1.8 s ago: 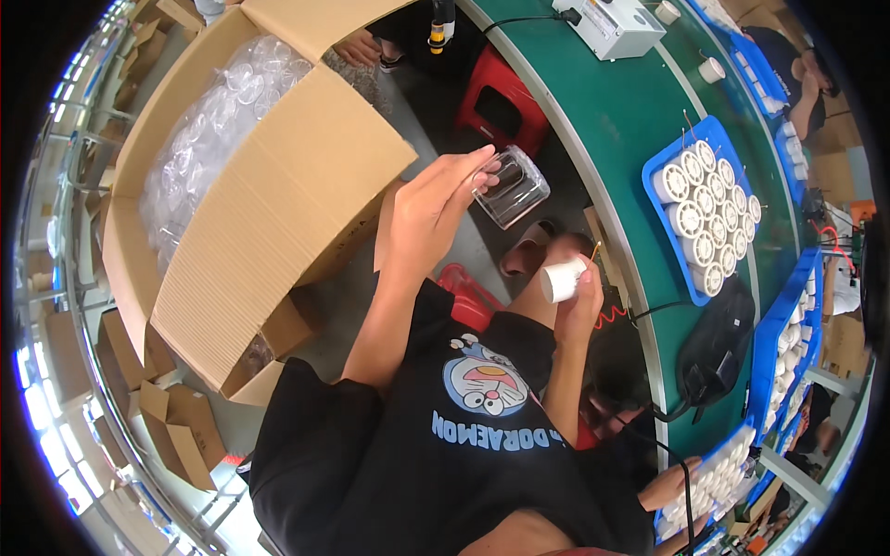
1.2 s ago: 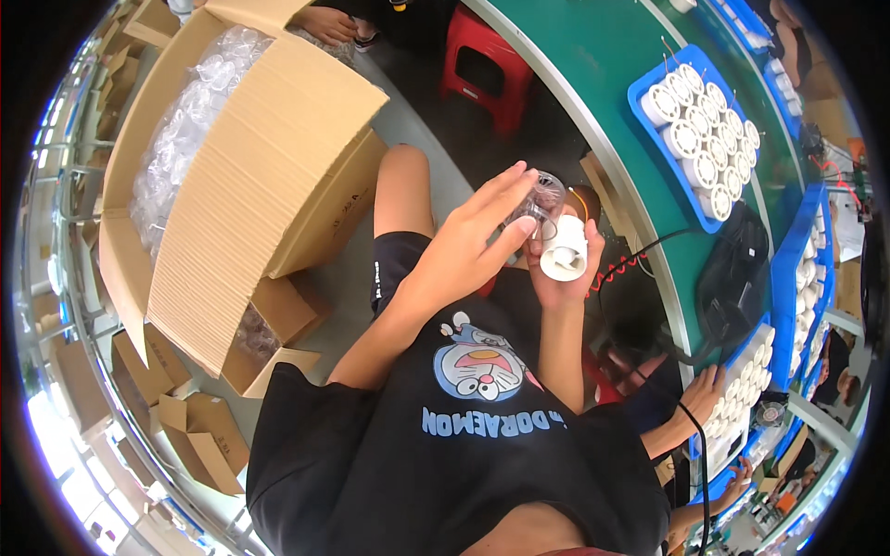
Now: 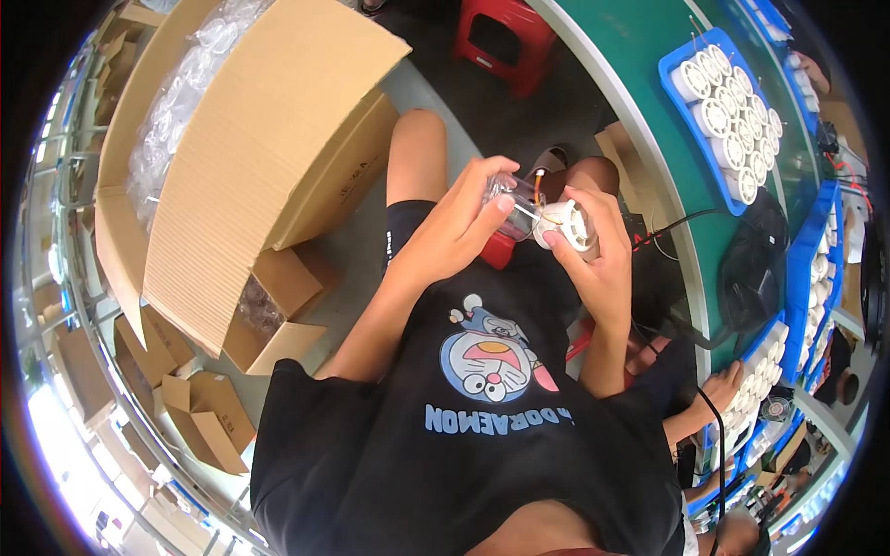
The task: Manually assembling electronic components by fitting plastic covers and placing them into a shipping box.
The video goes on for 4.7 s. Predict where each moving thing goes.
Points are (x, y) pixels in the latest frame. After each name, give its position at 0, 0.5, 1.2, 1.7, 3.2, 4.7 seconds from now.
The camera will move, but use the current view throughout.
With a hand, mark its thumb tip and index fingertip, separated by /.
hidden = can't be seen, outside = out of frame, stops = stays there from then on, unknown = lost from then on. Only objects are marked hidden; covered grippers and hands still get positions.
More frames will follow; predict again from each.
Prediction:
white cylindrical component with wire: (562, 225) (577, 214) (561, 208) (560, 190) hidden (793, 98)
clear plastic cover: (512, 206) (547, 204) (554, 209) (557, 193) hidden (793, 98)
left hand: (512, 203)/(512, 169) (530, 255)/(539, 183) (543, 261)/(542, 195) (528, 210)/(548, 223) (675, 225)/(714, 160) (425, 239)/(433, 210)
right hand: (554, 237)/(571, 195) (578, 259)/(594, 192) (589, 235)/(573, 188) (615, 214)/(576, 177) (738, 261)/(796, 188) (801, 98)/(805, 97)

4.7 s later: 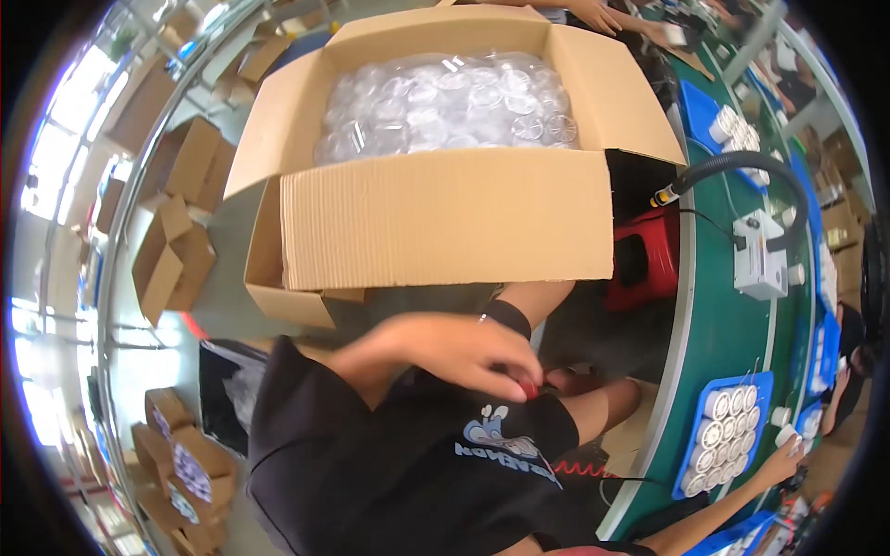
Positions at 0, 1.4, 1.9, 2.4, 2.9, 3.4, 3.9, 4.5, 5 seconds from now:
white cylindrical component with wire: (786, 436) (820, 389) (820, 389) (820, 389) hidden hidden hidden hidden hidden
clear plastic cover: (786, 436) (820, 389) (820, 389) (820, 389) hidden hidden hidden hidden hidden
white cylindrical component with wire: hidden (628, 208) (568, 378) (597, 389) (623, 393) (609, 418) (599, 419) (603, 412) (618, 421)
clear plastic cover: hidden (268, 143) (588, 232) (618, 268) (611, 363) (606, 410) (597, 415) (602, 411) (616, 420)
left hand: (523, 385)/(536, 370) (257, 180)/(257, 117) (587, 221)/(596, 228) (618, 258)/(620, 256) (596, 380)/(621, 348) (584, 423)/(615, 393) (577, 427)/(600, 398) (584, 426)/(600, 394) (576, 430)/(619, 393)
right hand: (794, 438)/(799, 437) (619, 194)/(623, 191) (578, 383)/(580, 374) (587, 395)/(609, 385) (605, 407)/(639, 392) (583, 441)/(628, 418) (581, 443)/(620, 414) (606, 437)/(623, 404) (616, 449)/(643, 417)

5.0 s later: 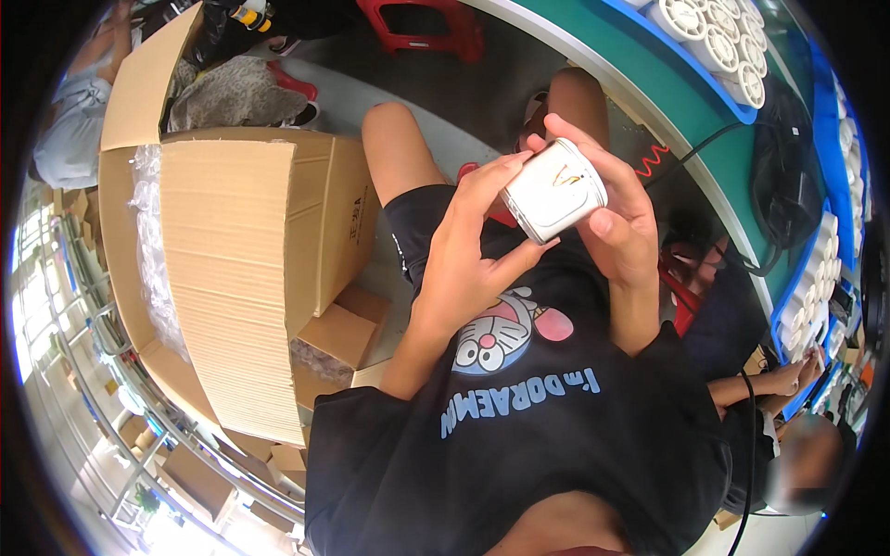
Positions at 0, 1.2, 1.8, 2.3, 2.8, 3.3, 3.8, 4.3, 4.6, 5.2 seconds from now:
white cylindrical component with wire: (556, 189) (568, 151) (592, 141) hidden hidden hidden hidden hidden hidden hidden
clear plastic cover: (552, 192) (563, 154) (589, 143) hidden hidden hidden hidden hidden hidden hidden
white cylindrical component with wire: hidden hidden hidden hidden hidden hidden hidden (391, 40) (342, 29) (368, 35)
clear plastic cover: hidden hidden hidden hidden hidden hidden hidden hidden (243, 474) (392, 193)
left hand: (549, 241)/(515, 160) (508, 145)/(557, 231) (553, 166)/(554, 124) (459, 150)/(463, 146) (394, 202)/(400, 202) (400, 232)/(398, 208) (190, 370)/(195, 373) (203, 354)/(182, 361) (265, 479)/(221, 446) (385, 183)/(390, 166)
right hand: (603, 217)/(578, 137) (590, 176)/(586, 120) (589, 178)/(628, 97) unknown

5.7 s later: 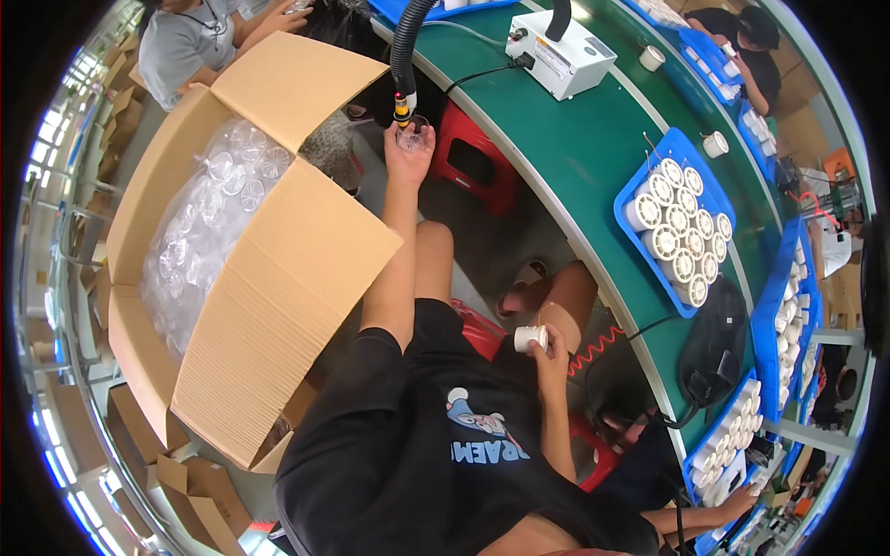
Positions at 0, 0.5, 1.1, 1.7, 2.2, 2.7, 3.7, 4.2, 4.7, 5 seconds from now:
white cylindrical component with wire: (531, 339) (512, 281) (531, 335) (519, 339) (519, 333) (521, 326) (553, 310) (603, 301) (574, 302) (569, 312)
clear plastic cover: (412, 133) (474, 274) (522, 333) (514, 340) (515, 334) (518, 328) (551, 311) (601, 303) (572, 304) (567, 313)
left hand: (393, 125)/(410, 129) (471, 240)/(475, 259) (508, 310)/(525, 310) (502, 325)/(511, 322) (498, 322)/(508, 319) (506, 313)/(509, 312) (523, 298)/(559, 332) (537, 320)/(546, 343) (571, 323)/(571, 272) (565, 325)/(566, 289)
right hand: (534, 340)/(543, 325) (516, 300)/(518, 264) (534, 357)/(555, 306) (530, 356)/(537, 314) (519, 346)/(528, 304) (502, 345)/(539, 301) (539, 343)/(580, 296) (578, 327)/(629, 289) (562, 337)/(615, 293) (578, 320)/(576, 294)

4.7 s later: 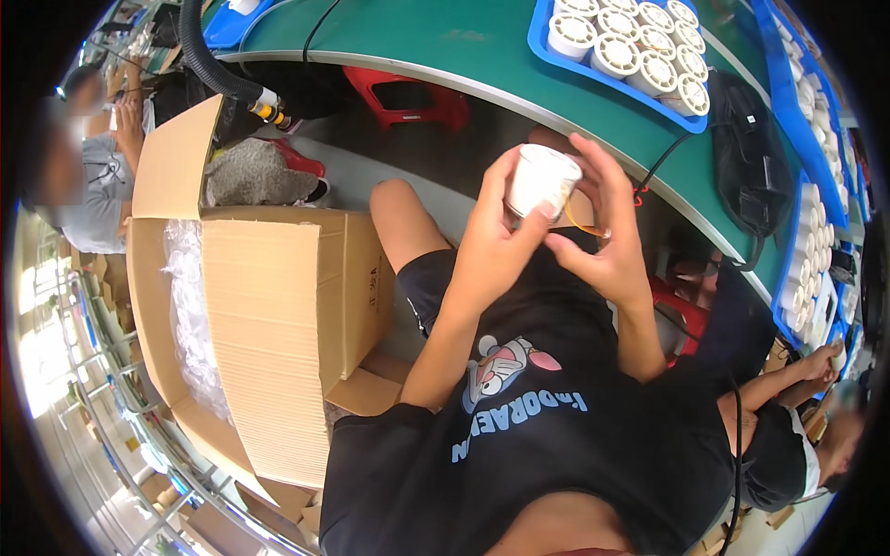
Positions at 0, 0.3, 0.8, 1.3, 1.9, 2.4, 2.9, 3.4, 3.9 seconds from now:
white cylindrical component with wire: (542, 182) (551, 194) (535, 201) (541, 202) (542, 208) (550, 215) (565, 233) (570, 224) (551, 263)
clear plastic cover: (541, 186) (549, 197) (535, 204) (541, 205) (542, 211) (550, 217) (565, 233) (570, 224) (551, 263)
left hand: (553, 209)/(524, 151) (553, 212)/(538, 170) (544, 214)/(532, 180) (549, 221)/(529, 181) (551, 228)/(521, 175) (561, 233)/(539, 192) (564, 238)/(569, 234) (564, 235)/(570, 229) (549, 293)/(548, 243)
right hand: (550, 231)/(584, 147) (563, 200)/(550, 170) (554, 193)/(535, 186) (559, 202)/(537, 190) (558, 213)/(540, 181) (570, 216)/(552, 198) (574, 235)/(564, 236) (583, 229)/(570, 226) (562, 290)/(561, 258)

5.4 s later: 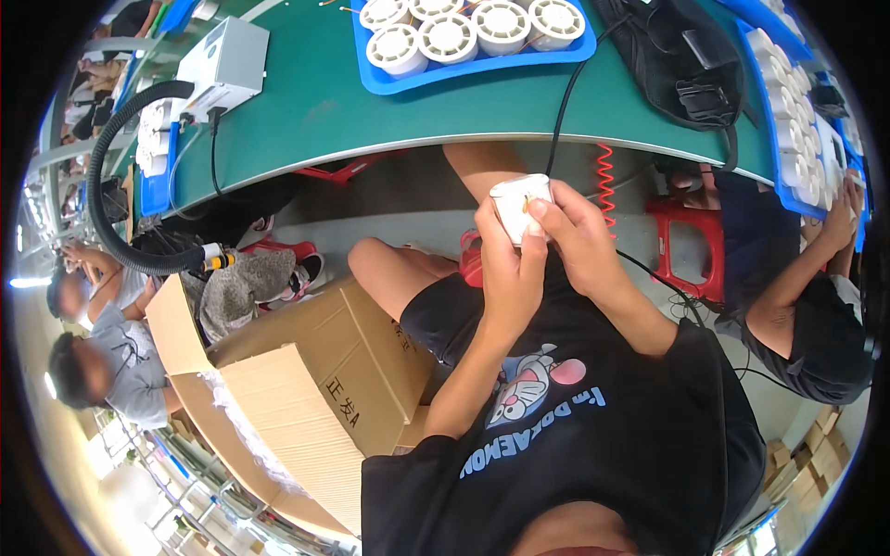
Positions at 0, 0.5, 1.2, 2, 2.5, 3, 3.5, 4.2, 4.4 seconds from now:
white cylindrical component with wire: (523, 207) (489, 166) (537, 215) (510, 177) (469, 241) (389, 343) (425, 309) (463, 242) (472, 251)
clear plastic cover: (523, 210) (490, 169) (537, 219) (511, 180) (466, 248) (440, 410) hidden hidden hidden
left hand: (534, 226)/(506, 192) (488, 170)/(468, 136) (541, 230)/(509, 171) (512, 191)/(513, 172) (476, 256)/(459, 229) (422, 416)/(435, 398) (444, 494)/(458, 500) (219, 390)/(212, 398) (233, 386)/(220, 392)
right hand: (543, 204)/(523, 198) (505, 171)/(480, 146) (561, 223)/(531, 181) (531, 185)/(511, 168) (486, 239)/(465, 209) (390, 348)/(370, 325) (420, 309)/(413, 292) (454, 237)/(455, 217) (472, 241)/(468, 218)

